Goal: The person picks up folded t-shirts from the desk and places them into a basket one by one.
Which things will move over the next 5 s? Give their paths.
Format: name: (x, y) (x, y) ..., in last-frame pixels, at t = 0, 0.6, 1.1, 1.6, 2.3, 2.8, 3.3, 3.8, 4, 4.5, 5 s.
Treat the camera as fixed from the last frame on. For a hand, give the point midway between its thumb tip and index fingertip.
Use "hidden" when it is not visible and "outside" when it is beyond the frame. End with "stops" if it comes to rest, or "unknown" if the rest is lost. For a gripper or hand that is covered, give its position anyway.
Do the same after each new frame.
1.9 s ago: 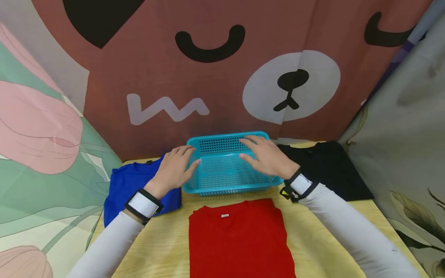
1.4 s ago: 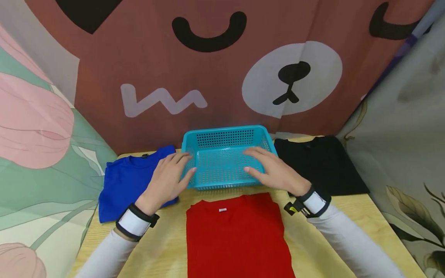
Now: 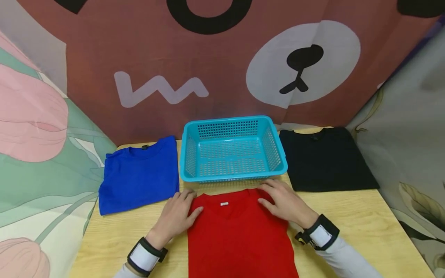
red folded t-shirt: (239, 237) (239, 237) (239, 235) (239, 235) (239, 236) (240, 236) (240, 236) (241, 232) (242, 230) (239, 211) (238, 184)
left hand: (201, 202) (200, 206) (201, 206) (203, 208) (206, 207) (208, 208) (207, 212) (207, 207) (205, 204) (200, 188) (197, 161)
right hand: (260, 195) (266, 192) (268, 196) (269, 200) (262, 203) (263, 204) (266, 211) (272, 206) (275, 204) (277, 186) (277, 160)

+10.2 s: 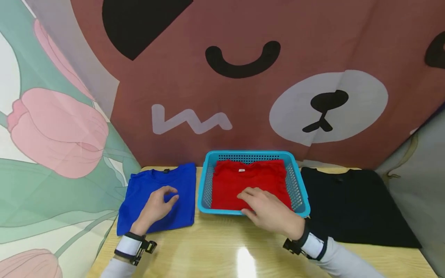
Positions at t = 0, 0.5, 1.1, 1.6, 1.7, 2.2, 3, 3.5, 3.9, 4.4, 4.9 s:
blue folded t-shirt: (160, 198) (160, 198) (162, 197) (163, 196) (163, 196) (166, 202) (168, 214) (171, 225) (171, 237) (173, 249) (178, 257)
left hand: (179, 195) (162, 197) (147, 190) (144, 187) (144, 187) (147, 190) (150, 201) (150, 210) (150, 218) (150, 230) (154, 239)
right hand: (241, 208) (189, 244) (178, 227) (180, 221) (180, 221) (185, 227) (186, 246) (186, 260) outside outside outside

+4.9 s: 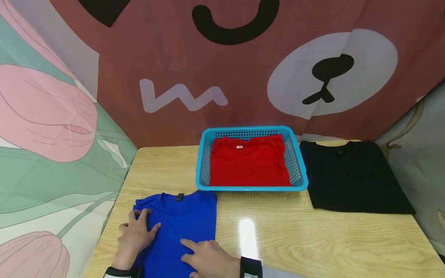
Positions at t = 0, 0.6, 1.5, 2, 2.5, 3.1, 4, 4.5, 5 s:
blue folded t-shirt: (176, 238) (192, 241) (231, 242) (244, 242) (250, 243) (252, 243) (252, 245) (252, 246) (253, 240)
left hand: (155, 219) (171, 222) (213, 219) (222, 218) (215, 210) (214, 203) (220, 215) (221, 226) (218, 224)
right hand: (185, 273) (205, 276) (250, 269) (266, 270) (275, 273) (285, 201) (291, 210) (287, 230) (292, 216)

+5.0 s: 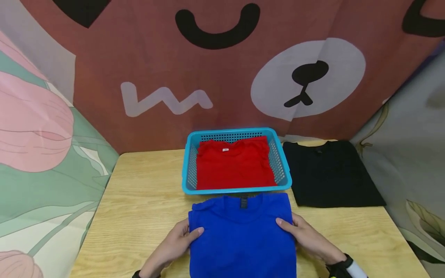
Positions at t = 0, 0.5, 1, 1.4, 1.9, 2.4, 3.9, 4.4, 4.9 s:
blue folded t-shirt: (242, 241) (243, 226) (242, 196) (238, 180) (235, 168) (235, 170) (235, 166) stops
left hand: (206, 227) (199, 206) (198, 173) (198, 154) (202, 145) (203, 148) (206, 141) (210, 183) (219, 181)
right hand: (279, 215) (288, 196) (285, 164) (278, 146) (270, 140) (264, 142) (265, 142) (258, 172) (259, 174)

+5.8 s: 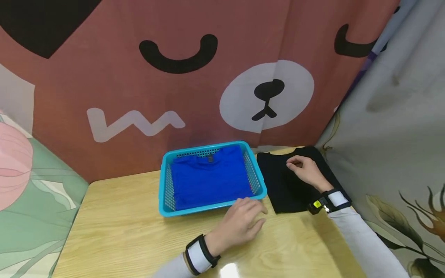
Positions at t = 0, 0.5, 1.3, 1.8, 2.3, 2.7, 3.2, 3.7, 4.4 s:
black folded t-shirt: (296, 183) (291, 176) (290, 176) (289, 178) (289, 184) (290, 189) (293, 199) (295, 206) (297, 221)
left hand: (268, 218) (297, 218) (297, 220) (296, 223) (296, 231) (296, 240) (298, 254) (299, 265) outside
right hand: (289, 165) (301, 163) (300, 169) (300, 171) (301, 176) (301, 180) (302, 189) (303, 195) (304, 203)

